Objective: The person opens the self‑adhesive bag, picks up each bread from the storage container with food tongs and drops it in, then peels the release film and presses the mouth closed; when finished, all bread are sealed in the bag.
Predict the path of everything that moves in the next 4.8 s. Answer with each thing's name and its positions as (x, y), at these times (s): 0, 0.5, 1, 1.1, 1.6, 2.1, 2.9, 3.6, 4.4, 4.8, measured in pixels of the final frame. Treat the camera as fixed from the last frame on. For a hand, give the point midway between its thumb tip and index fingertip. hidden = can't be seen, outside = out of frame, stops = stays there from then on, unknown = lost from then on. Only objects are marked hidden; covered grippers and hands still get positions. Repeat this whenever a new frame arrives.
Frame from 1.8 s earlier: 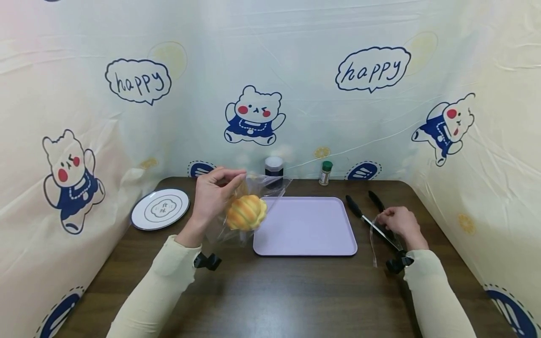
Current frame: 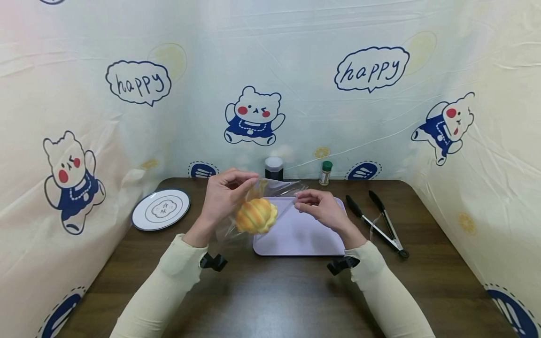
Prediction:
clear plastic bag with bread: (257, 214) (261, 214) (279, 211) (283, 211) (288, 207) (286, 210) (283, 209) (287, 208) (295, 215) (289, 223)
left hand: (248, 180) (248, 182) (247, 190) (248, 193) (244, 190) (240, 189) (239, 189) (240, 192) (265, 199) (281, 205)
right hand: (287, 202) (287, 195) (300, 186) (301, 186) (308, 180) (311, 186) (309, 193) (310, 190) (297, 190) (289, 195)

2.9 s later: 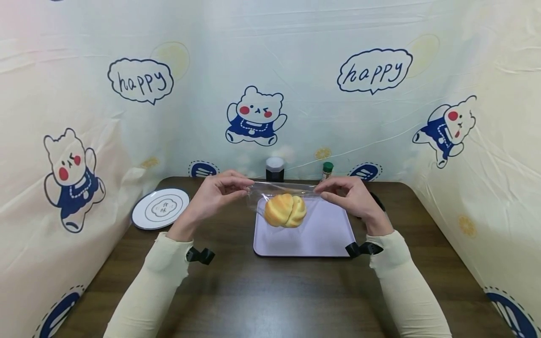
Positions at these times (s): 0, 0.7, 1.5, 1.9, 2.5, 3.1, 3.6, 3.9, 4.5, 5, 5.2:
clear plastic bag with bread: (285, 209) (289, 209) (297, 216) (292, 223) (298, 214) (298, 210) (296, 209) (289, 210) (264, 218) (235, 225) (233, 225)
left hand: (241, 189) (242, 192) (267, 200) (283, 205) (268, 213) (258, 206) (251, 203) (248, 198) (233, 189) (211, 195) (207, 195)
right hand: (311, 194) (312, 191) (299, 191) (291, 196) (302, 189) (312, 183) (314, 183) (310, 187) (306, 194) (309, 194) (311, 195)

